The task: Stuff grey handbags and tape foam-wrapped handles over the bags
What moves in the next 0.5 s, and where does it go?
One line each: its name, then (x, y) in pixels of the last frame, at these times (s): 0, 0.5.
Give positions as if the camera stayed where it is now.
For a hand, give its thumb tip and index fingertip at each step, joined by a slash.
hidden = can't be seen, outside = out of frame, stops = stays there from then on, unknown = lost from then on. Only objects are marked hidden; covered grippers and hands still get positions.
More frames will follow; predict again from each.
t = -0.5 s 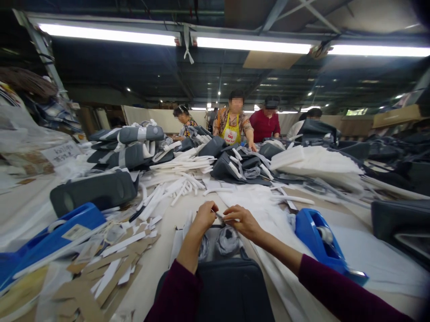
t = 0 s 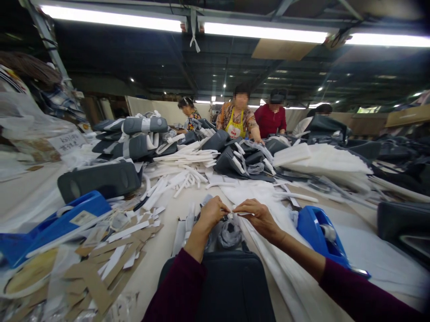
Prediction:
left hand: (228, 214)/(230, 213) (216, 211)/(220, 212)

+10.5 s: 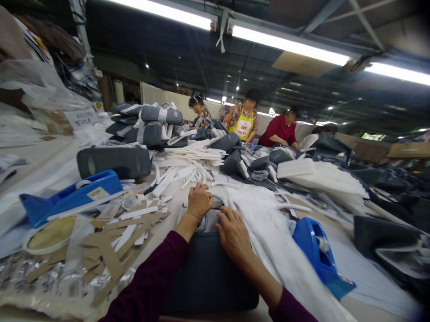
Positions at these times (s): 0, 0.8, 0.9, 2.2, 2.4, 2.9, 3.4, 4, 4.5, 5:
grey handbag with handles: (211, 262) (211, 262) (212, 261) (208, 260) (208, 260) (209, 261) (208, 261) (203, 251) (199, 224) (202, 255)
left hand: (212, 198)/(212, 200) (213, 204)/(211, 204) (211, 202)/(213, 204) (201, 184)/(203, 192) (200, 184)/(203, 192) (201, 186)/(204, 193) (209, 198)/(210, 192) (206, 194)/(208, 189) (207, 188)/(206, 190) (204, 184)/(207, 188)

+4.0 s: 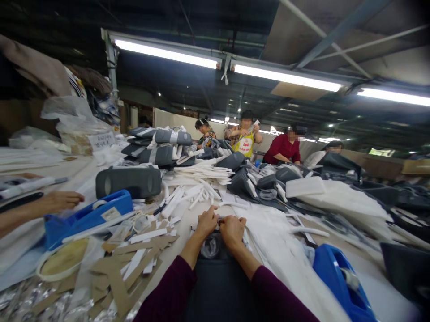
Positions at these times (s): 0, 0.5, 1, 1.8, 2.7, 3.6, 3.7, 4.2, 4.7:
grey handbag with handles: (216, 284) (211, 251) (214, 291) (220, 286) (222, 283) (226, 298) (225, 303) (231, 310) (230, 311)
white foam strip: (222, 214) (216, 219) (217, 223) (228, 215) (229, 243) (230, 261) (230, 265) (230, 271) (229, 274)
left hand: (217, 217)/(218, 211) (217, 211)/(216, 212) (214, 205)/(217, 210) (220, 211)/(221, 211) (219, 231)/(228, 227) (220, 248)/(223, 238) (218, 248)/(222, 238) (219, 247)/(229, 247) (223, 250)/(225, 262)
right hand: (224, 223)/(220, 227) (221, 226)/(213, 227) (228, 228)/(220, 228) (237, 224)/(236, 226) (229, 262)/(228, 270) (242, 287)/(235, 300) (242, 293)/(235, 306) (228, 320)/outside outside

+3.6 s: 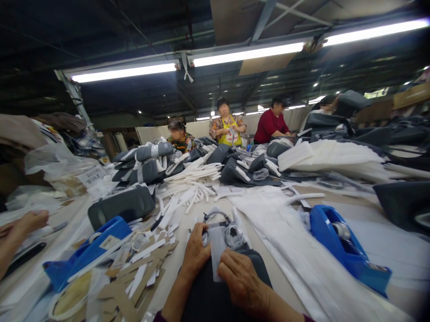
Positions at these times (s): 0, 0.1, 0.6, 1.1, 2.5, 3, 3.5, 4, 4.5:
grey handbag with handles: (216, 284) (216, 290) (223, 293) (223, 293) (231, 286) (228, 290) (222, 289) stops
white foam strip: (217, 250) (217, 254) (219, 259) (218, 263) (224, 283) (222, 285) (216, 280) (216, 269) (217, 265)
left hand: (209, 242)/(210, 232) (207, 242)/(209, 231) (208, 241)/(218, 238) (212, 243)/(215, 253) (220, 295)/(229, 280) (225, 318)/(231, 285) (220, 317)/(228, 287) outside/(223, 313) outside/(219, 312)
right hand: (224, 272)/(222, 284) (225, 277)/(222, 290) (219, 303)/(223, 307) outside/(223, 321) outside outside (222, 321)/outside (223, 298)/(223, 307) (225, 297)/(222, 306)

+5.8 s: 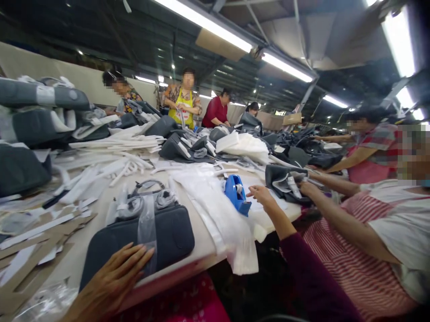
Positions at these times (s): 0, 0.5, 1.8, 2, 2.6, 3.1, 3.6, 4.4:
white foam strip: (147, 228) (148, 228) (138, 239) (133, 242) (132, 240) (135, 239) (138, 237) (139, 237)
piece of clear tape: hidden (249, 196) (150, 243) (131, 260) (136, 274) (131, 280) (150, 278) (138, 268)
left hand: (134, 273)/(155, 257) (136, 271)/(155, 256) (139, 284)/(148, 259) (142, 291)/(144, 257) (138, 288)/(143, 261) (137, 283)/(143, 264) (136, 282)/(146, 262) (124, 283)/(142, 263)
right hand: (250, 188)/(248, 190) (249, 194)/(252, 190) (164, 256)/(149, 241) (143, 268)/(133, 252) (137, 278)/(142, 258) (131, 284)/(140, 265) (154, 277)/(157, 279) (137, 253)/(142, 252)

